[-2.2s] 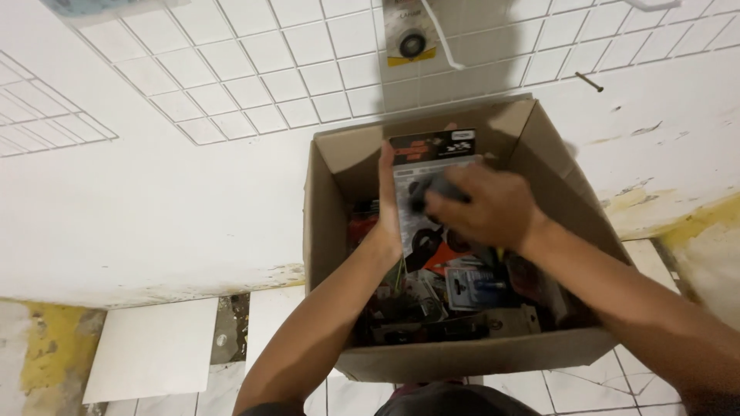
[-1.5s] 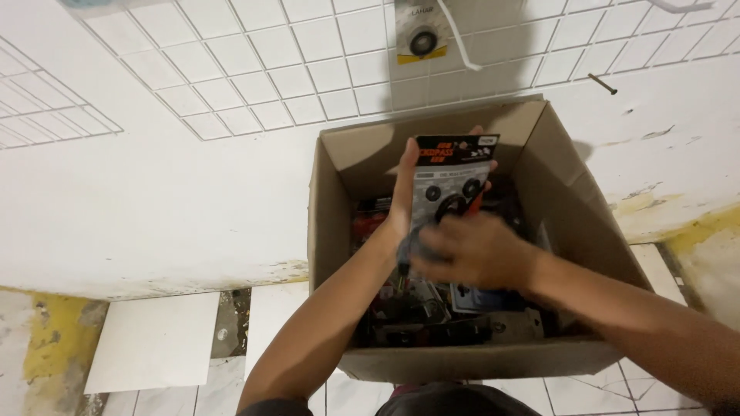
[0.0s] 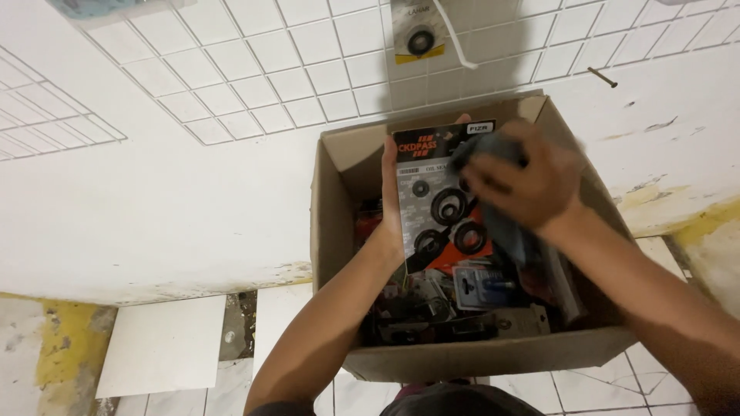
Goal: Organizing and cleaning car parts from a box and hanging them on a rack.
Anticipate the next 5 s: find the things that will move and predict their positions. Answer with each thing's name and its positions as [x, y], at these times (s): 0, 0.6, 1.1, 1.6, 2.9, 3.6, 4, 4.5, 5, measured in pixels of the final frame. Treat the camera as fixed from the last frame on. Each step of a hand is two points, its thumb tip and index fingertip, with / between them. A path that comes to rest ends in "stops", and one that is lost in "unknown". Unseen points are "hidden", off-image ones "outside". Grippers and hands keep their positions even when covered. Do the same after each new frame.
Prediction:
black and orange oil seal blister pack: [445, 196] [419, 182] [411, 179] [406, 179] [394, 174] [394, 175] [415, 185] [406, 180] [395, 174]
gray and yellow cleaning cloth: [495, 173] [473, 184] [481, 174] [450, 206] [482, 221] [463, 230] [458, 224] [446, 226] [445, 231]
left hand: [380, 134]/[475, 115] [345, 138]/[422, 107] [338, 138]/[409, 104] [338, 142]/[410, 114] [313, 142]/[400, 108] [317, 156]/[391, 124] [345, 150]/[425, 129] [337, 155]/[423, 133] [324, 157]/[413, 129]
right hand: [471, 171]/[481, 156] [453, 192]/[459, 187] [465, 168]/[468, 156] [445, 213]/[431, 218] [459, 189]/[466, 189] [438, 217]/[443, 211] [437, 214]/[443, 210] [429, 240]/[430, 229] [428, 245]/[431, 231]

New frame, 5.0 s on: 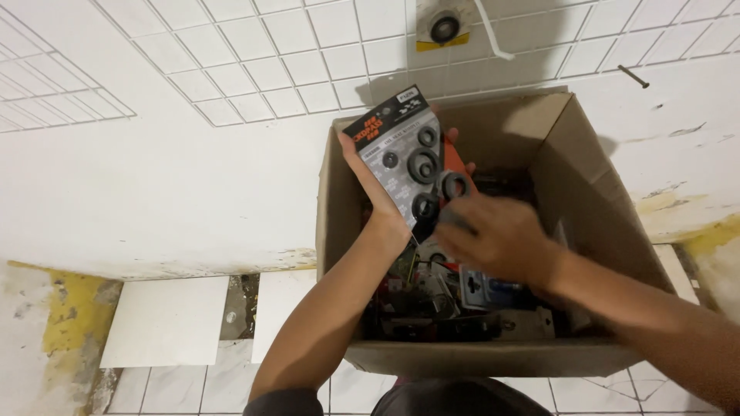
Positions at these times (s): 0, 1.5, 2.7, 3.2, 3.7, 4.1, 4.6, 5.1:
black and orange oil seal blister pack: [410, 162] [446, 177] [467, 201] [469, 205] [468, 197] [468, 198] [467, 195] [460, 192]
gray and yellow cleaning cloth: [459, 224] [445, 197] [510, 133] [483, 154] [459, 177] [466, 182] [477, 142] [508, 130]
left hand: [338, 139]/[433, 115] [391, 135]/[467, 116] [418, 138]/[486, 150] [430, 143]/[483, 158] [432, 132]/[495, 133] [435, 134]/[502, 128] [408, 128]/[485, 130] [417, 118]/[488, 112]
right hand: [441, 237]/[444, 224] [427, 222]/[423, 217] [501, 137]/[482, 116] [480, 177]/[492, 124] [461, 204]/[435, 184] [458, 202]/[424, 198] [495, 157]/[464, 144] [527, 139]/[491, 128]

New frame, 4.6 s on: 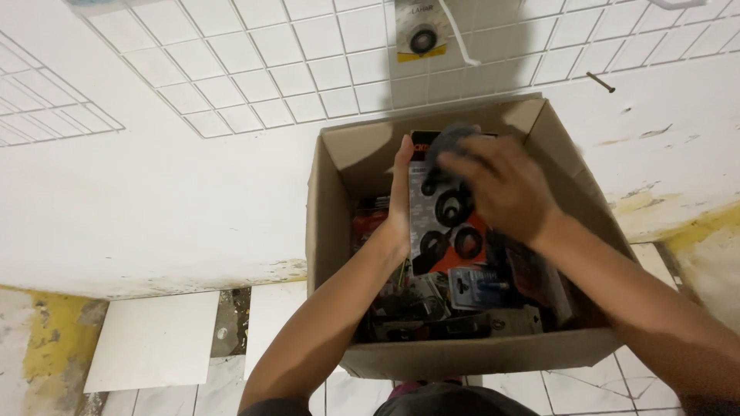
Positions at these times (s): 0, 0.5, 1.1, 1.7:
black and orange oil seal blister pack: [449, 202] [442, 200] [417, 180] [445, 168]
gray and yellow cleaning cloth: [456, 153] [485, 140] [510, 225] [493, 185]
left hand: [391, 141]/[463, 141] [399, 132]/[465, 124] [356, 131]/[423, 107] [432, 147]/[390, 143]
right hand: [473, 166]/[444, 154] [503, 148]/[469, 139] [483, 181]/[481, 159] [467, 189]/[486, 134]

